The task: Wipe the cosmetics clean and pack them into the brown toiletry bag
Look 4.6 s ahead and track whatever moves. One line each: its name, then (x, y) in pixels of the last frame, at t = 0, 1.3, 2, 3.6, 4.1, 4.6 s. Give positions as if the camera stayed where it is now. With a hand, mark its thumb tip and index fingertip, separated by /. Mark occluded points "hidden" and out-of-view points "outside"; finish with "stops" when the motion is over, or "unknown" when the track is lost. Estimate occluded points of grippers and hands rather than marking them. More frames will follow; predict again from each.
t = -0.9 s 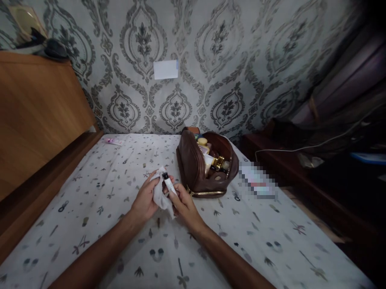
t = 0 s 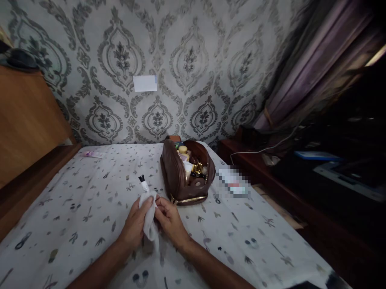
white wet wipe: (150, 218) (137, 222) (142, 224) hidden hidden (165, 218)
slim white tube with black cap: (145, 186) (158, 192) (142, 193) (197, 145) (197, 155) (199, 156)
left hand: (153, 195)/(155, 198) (146, 195)/(144, 195) (150, 198)/(151, 201) unknown
right hand: (150, 206)/(152, 212) (169, 189)/(168, 192) (152, 207)/(152, 207) (205, 153)/(202, 148) (202, 152)/(201, 156) (211, 143)/(211, 150)

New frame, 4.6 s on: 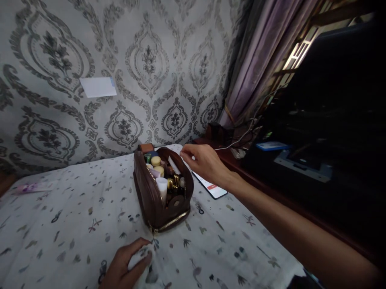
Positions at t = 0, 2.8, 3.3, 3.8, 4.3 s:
white wet wipe: (141, 263) (66, 242) (85, 279) (95, 279) (94, 286)
pink and white cosmetic tube: (33, 189) (75, 216) (88, 250) (99, 250) (98, 255)
left hand: (148, 253)/(148, 243) (83, 217)/(77, 219) (85, 234)/(90, 241) (97, 237)/(94, 238) (97, 238)/(94, 247)
right hand: (182, 153)/(184, 162) (92, 278)/(96, 252) (109, 265)/(111, 258) (174, 165)/(172, 162) (174, 171)/(169, 170)

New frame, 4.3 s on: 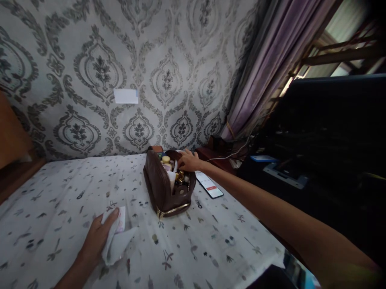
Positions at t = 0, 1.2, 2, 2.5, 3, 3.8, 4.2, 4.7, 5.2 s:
right hand: (181, 169)/(176, 168) (177, 164)/(175, 163) (174, 172)/(171, 174) (180, 179)/(177, 179) (181, 164)/(175, 166) (169, 164)/(171, 159) (174, 164)/(170, 167) (175, 171)/(174, 174) unknown

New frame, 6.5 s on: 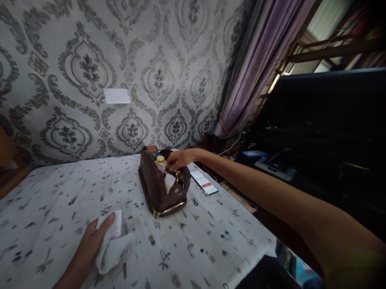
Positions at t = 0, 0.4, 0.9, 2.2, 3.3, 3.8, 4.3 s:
right hand: (171, 171)/(169, 173) (172, 161)/(171, 159) (179, 157)/(178, 157) (169, 161)/(169, 158) (161, 163)/(160, 159) (159, 159)/(160, 156) unknown

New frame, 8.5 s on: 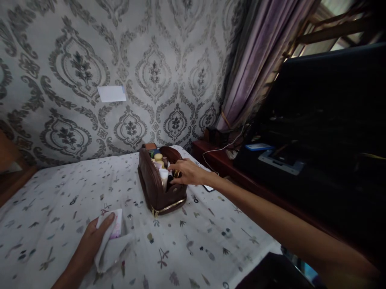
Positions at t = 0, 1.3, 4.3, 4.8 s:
white wet wipe: (112, 246) (112, 246) (132, 220) (108, 210)
pink and white cosmetic tube: (117, 226) (117, 225) (137, 238) (127, 231)
left hand: (116, 212)/(115, 216) (118, 213)/(116, 219) (142, 229)/(124, 200) (113, 211)/(113, 202)
right hand: (171, 183)/(168, 173) (166, 169)/(166, 154) (134, 214)/(130, 224) (131, 215)/(128, 241)

